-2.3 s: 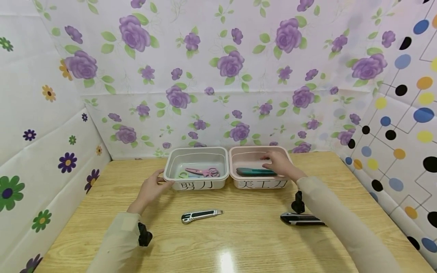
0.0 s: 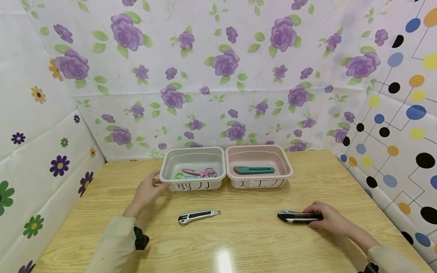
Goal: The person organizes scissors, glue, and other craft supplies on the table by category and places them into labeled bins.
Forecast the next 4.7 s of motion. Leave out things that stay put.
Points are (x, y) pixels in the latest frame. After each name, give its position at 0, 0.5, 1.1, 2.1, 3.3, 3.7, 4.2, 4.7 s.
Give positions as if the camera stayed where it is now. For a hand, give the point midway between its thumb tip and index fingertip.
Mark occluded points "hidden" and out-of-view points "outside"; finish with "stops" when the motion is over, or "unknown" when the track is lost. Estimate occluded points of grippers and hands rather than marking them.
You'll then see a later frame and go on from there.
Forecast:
large black utility knife: (300, 217) (298, 215) (294, 211) (286, 200) (275, 172) (272, 164) (271, 161) (266, 162)
right hand: (299, 216) (298, 215) (293, 211) (288, 199) (276, 172) (274, 163) (272, 160) (267, 162)

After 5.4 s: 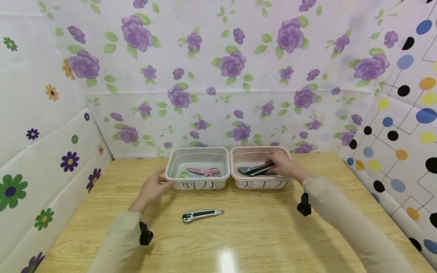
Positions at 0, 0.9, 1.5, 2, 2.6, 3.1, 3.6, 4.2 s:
right hand: (263, 168) (261, 170) (259, 167) (254, 161) (238, 179) (226, 195) (214, 204) (205, 209)

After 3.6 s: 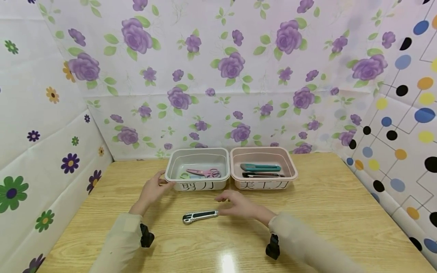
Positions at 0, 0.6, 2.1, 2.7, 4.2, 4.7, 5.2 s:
small white and black utility knife: (202, 216) (202, 216) (206, 217) (219, 206) (252, 185) (259, 181) (266, 170)
right hand: (214, 204) (205, 210) (206, 214) (219, 203) (250, 184) (257, 179) (264, 169)

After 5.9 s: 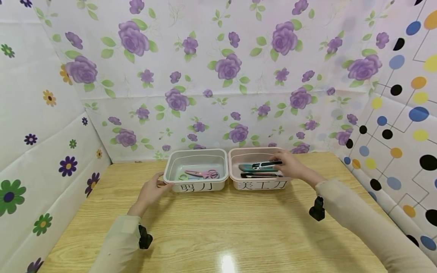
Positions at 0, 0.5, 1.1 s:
small white and black utility knife: (269, 164) (267, 165) (258, 167)
right hand: (267, 163) (265, 164) (256, 165)

